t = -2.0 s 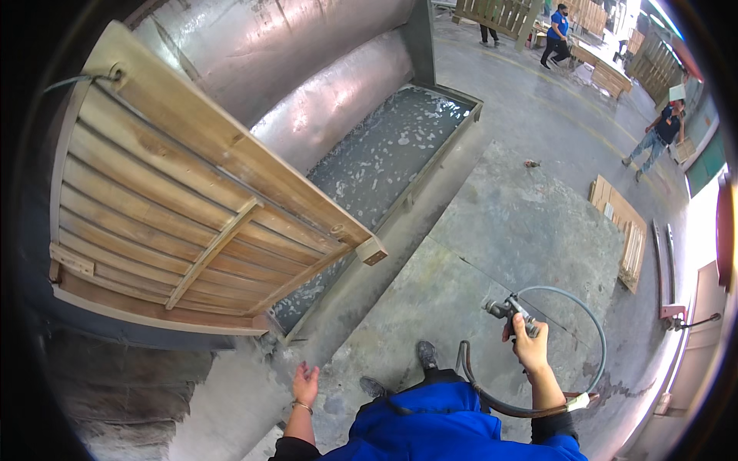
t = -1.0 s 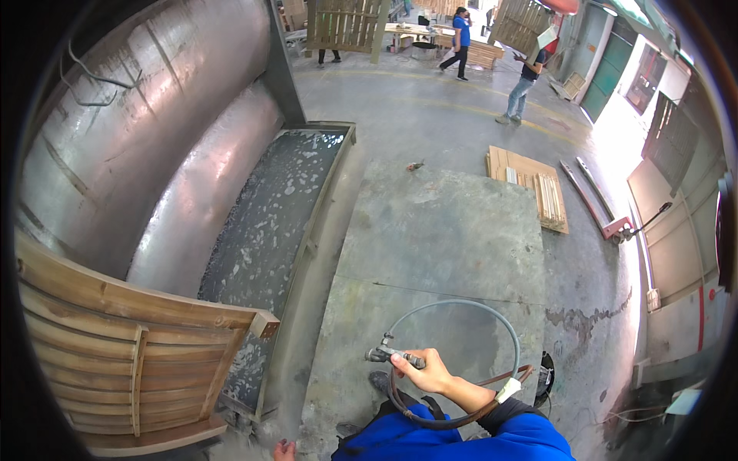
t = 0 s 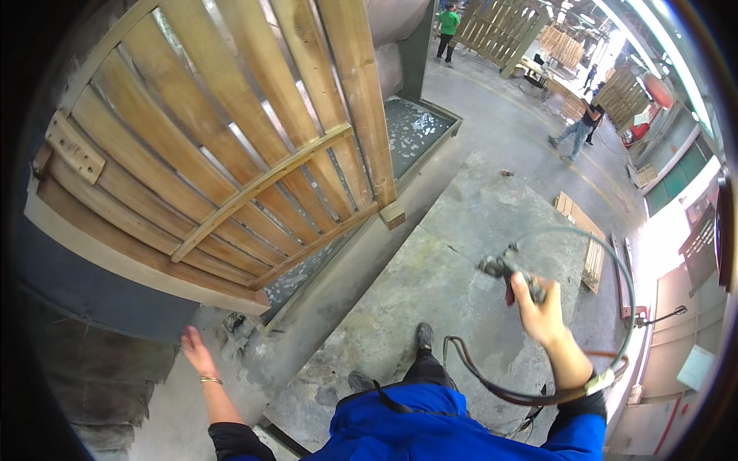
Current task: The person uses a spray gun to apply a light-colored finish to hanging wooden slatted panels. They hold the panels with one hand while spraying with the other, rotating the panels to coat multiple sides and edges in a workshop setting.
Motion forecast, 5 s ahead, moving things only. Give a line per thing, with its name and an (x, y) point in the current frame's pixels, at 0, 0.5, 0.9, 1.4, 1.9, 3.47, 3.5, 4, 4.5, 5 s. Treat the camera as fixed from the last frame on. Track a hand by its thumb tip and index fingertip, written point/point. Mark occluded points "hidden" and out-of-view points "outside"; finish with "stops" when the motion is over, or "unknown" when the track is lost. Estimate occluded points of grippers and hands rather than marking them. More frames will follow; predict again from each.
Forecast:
wooden slatted panel: (236, 161) (236, 161) (214, 144) (207, 147) (212, 145) (191, 173) (192, 174) (187, 164) (195, 158) (189, 161)
metal spray gun with hoses: (510, 272) (538, 285) (541, 283) (626, 182) (622, 148) (460, 219) (462, 220) (506, 149) (546, 119) (539, 228)
left hand: (193, 328)/(191, 326) (82, 286)/(87, 268) (58, 269)/(67, 251) (61, 272)/(75, 257) (64, 273)/(75, 259) (60, 290)/(87, 280) (61, 290)/(87, 281) (61, 287)/(87, 280) (62, 289)/(91, 288) (56, 303)/(62, 293)
right hand: (509, 279)/(511, 302) (538, 293)/(523, 314) (554, 285)/(527, 301) (664, 219)/(599, 184) (667, 190)/(590, 164) (501, 234)/(437, 228) (510, 236)/(438, 230) (542, 138)/(517, 181) (578, 114)/(554, 149) (570, 250)/(523, 242)

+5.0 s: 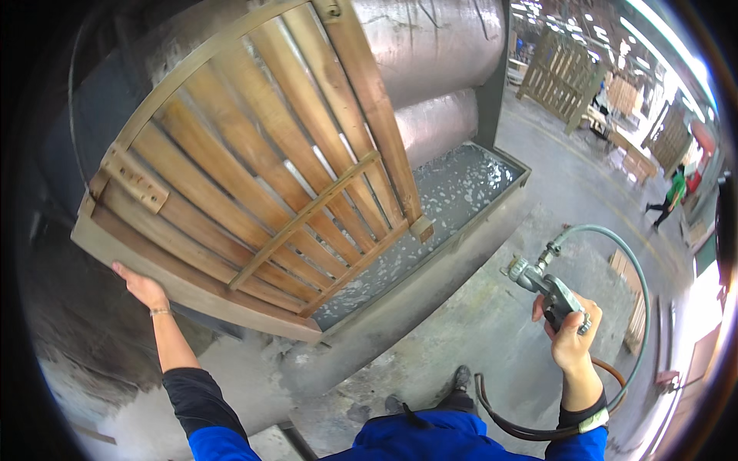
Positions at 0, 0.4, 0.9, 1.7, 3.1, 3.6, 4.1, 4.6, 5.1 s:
wooden slatted panel: (263, 184) (258, 181) (259, 181) (256, 185) (242, 197) stops
metal spray gun with hoses: (549, 289) (518, 293) (504, 307) (463, 327) (345, 260) (393, 227) (463, 259) (491, 113) (510, 102)
left hand: (116, 266)/(123, 260) (111, 270)/(115, 263) (111, 271)/(117, 266) (112, 272)/(126, 266) (121, 275)/(144, 271) (120, 276)/(141, 272) (119, 279)/(137, 275) (117, 282)/(133, 280) (113, 285)/(138, 285)
right hand: (568, 313)/(537, 300) (524, 299)/(514, 312) (505, 328)/(502, 304) (456, 355)/(462, 320) (433, 405)/(360, 229) (430, 352)/(388, 197) (477, 335)/(443, 237) (542, 250)/(474, 96) (540, 208)/(492, 84)

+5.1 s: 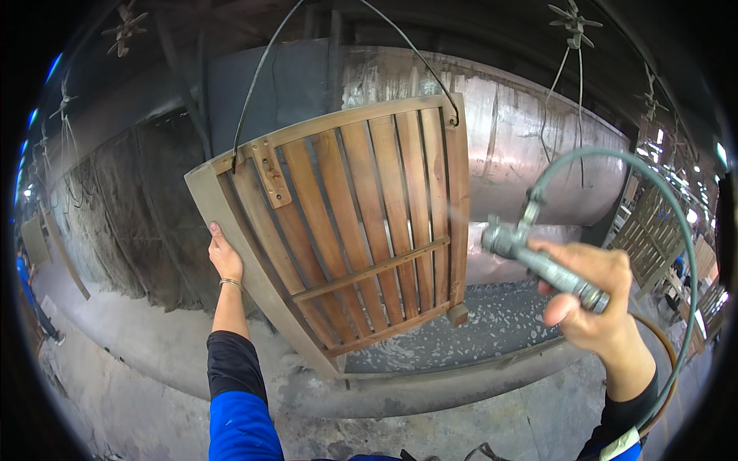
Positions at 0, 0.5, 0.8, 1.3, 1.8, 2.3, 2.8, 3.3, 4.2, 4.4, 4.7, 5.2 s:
wooden slatted panel: (346, 230) (346, 228) (349, 224) (348, 224) (346, 223) (347, 222) (346, 221) (344, 225) (331, 233) (329, 234) (326, 229) (331, 222)
metal spray gun with hoses: (540, 263) (540, 319) (576, 230) (559, 296) (590, 222) (588, 215) (618, 186) (582, 327) (517, 419) (513, 432) (531, 401) (532, 356)
left hand: (212, 224)/(228, 237) (212, 223)/(230, 243) (211, 224)/(226, 248) (210, 223)/(226, 241) (207, 225)/(226, 244) (207, 226)/(221, 237) (206, 227)/(215, 234) (199, 227)/(209, 238) (203, 236)/(208, 253) (204, 237)/(206, 251) (201, 240)/(203, 249) (195, 230)/(190, 234)
right hand: (524, 337)/(539, 246) (526, 360)/(535, 299) (566, 294)/(574, 215) (547, 325)/(555, 283) (578, 258)/(586, 211) (583, 231)/(581, 210) (630, 201)/(612, 202) (591, 337)/(575, 340) (514, 426)/(517, 414) (508, 438)/(510, 439) (531, 405)/(528, 398) (527, 359)/(531, 350)

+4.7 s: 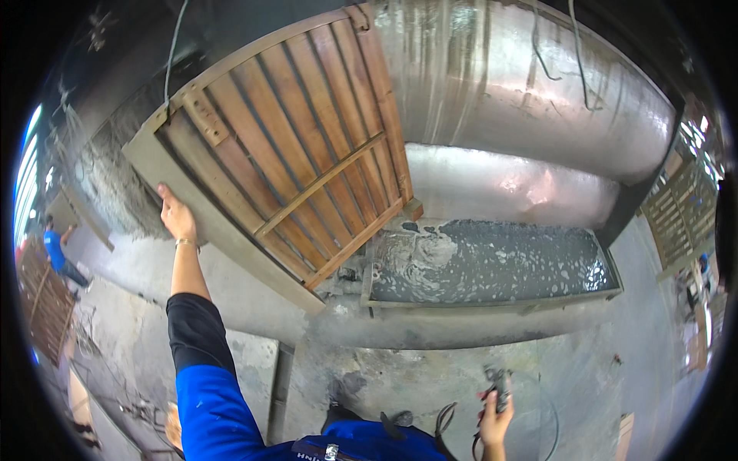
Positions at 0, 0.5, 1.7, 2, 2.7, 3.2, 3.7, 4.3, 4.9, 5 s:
wooden slatted panel: (291, 156) (304, 148) (302, 146) (303, 146) (299, 147) (301, 145) (298, 149) (294, 150) (290, 154) (290, 155)
metal spray gun with hoses: (498, 386) (507, 333) (520, 196) (501, 265) (453, 330) (457, 313) (442, 321) (414, 336) (378, 346) (378, 340)
left hand: (161, 185)/(174, 191) (160, 177)/(167, 179) (162, 181)/(172, 180) (160, 179)/(170, 182) (162, 173)/(171, 176) (163, 174)/(178, 176) stops
right hand: (495, 391)/(497, 380) (498, 338)/(510, 325) (517, 209)/(505, 198) (508, 268)/(488, 280) (443, 345)/(459, 317) (443, 309)/(456, 300) (429, 326)/(446, 314) (398, 353)/(419, 330) (367, 374)/(385, 336) (365, 364)/(382, 332)

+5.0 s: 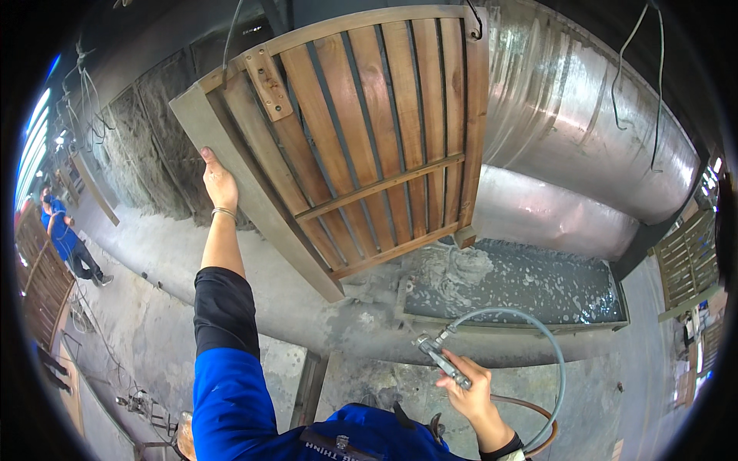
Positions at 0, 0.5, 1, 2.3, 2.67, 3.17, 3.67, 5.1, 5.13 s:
wooden slatted panel: (355, 150) (355, 152) (349, 156) (324, 152) (318, 147) (331, 151) (350, 148) (357, 148) (357, 149)
metal spray gun with hoses: (443, 361) (435, 354) (453, 360) (491, 345) (498, 330) (483, 330) (573, 284) (645, 152) (647, 155)
left hand: (204, 150)/(223, 156) (204, 151)/(220, 157) (191, 150)/(203, 160) (173, 150)/(168, 151) (175, 146)/(167, 149) (173, 157)/(166, 154) (192, 161)/(210, 173) (202, 183)/(201, 185) (202, 184)/(200, 187)
right hand: (429, 386)/(445, 352) (425, 369)/(436, 348) (450, 367)/(455, 357) (516, 353)/(478, 352) (523, 343)/(487, 330) (499, 340)/(475, 337) (572, 290)/(562, 286) (664, 160)/(635, 162) (668, 162)/(637, 161)

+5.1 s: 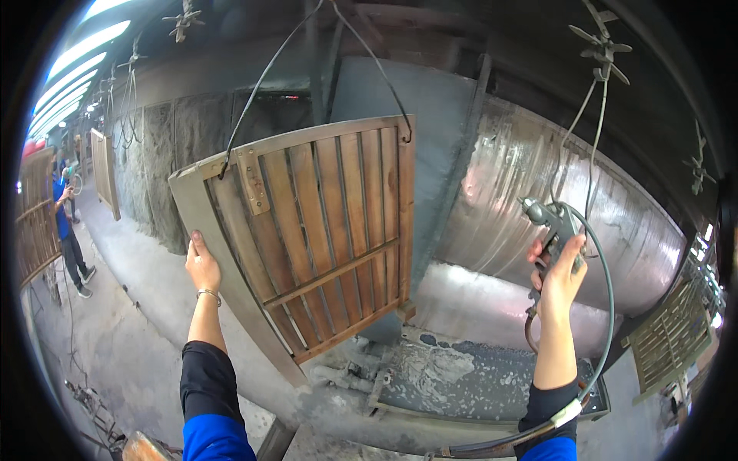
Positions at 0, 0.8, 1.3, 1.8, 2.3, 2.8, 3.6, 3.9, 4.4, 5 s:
wooden slatted panel: (311, 236) (293, 231) (285, 225) (285, 226) (283, 230) (282, 229) (264, 229) (243, 229) (263, 209) (257, 200)
metal spray gun with hoses: (555, 230) (453, 305) (412, 329) (404, 315) (405, 302) (355, 337) (412, 274) (425, 148) (276, 57) (263, 49)
left hand: (196, 233)/(196, 235) (199, 225)/(203, 229) (199, 225)/(202, 226) (199, 226)/(203, 228) (201, 227)/(204, 228) (199, 223)/(202, 225) (214, 254)/(194, 238) (250, 303)/(222, 261) (287, 294)/(249, 253) (285, 279)/(246, 242)
right hand: (579, 231)/(546, 239) (465, 306)/(448, 322) (411, 330)/(411, 344) (406, 328)/(407, 309) (424, 353)/(418, 281) (356, 353)/(361, 327) (429, 271)/(409, 272) (465, 112)/(428, 160) (263, 30)/(288, 69) (241, 36)/(267, 64)

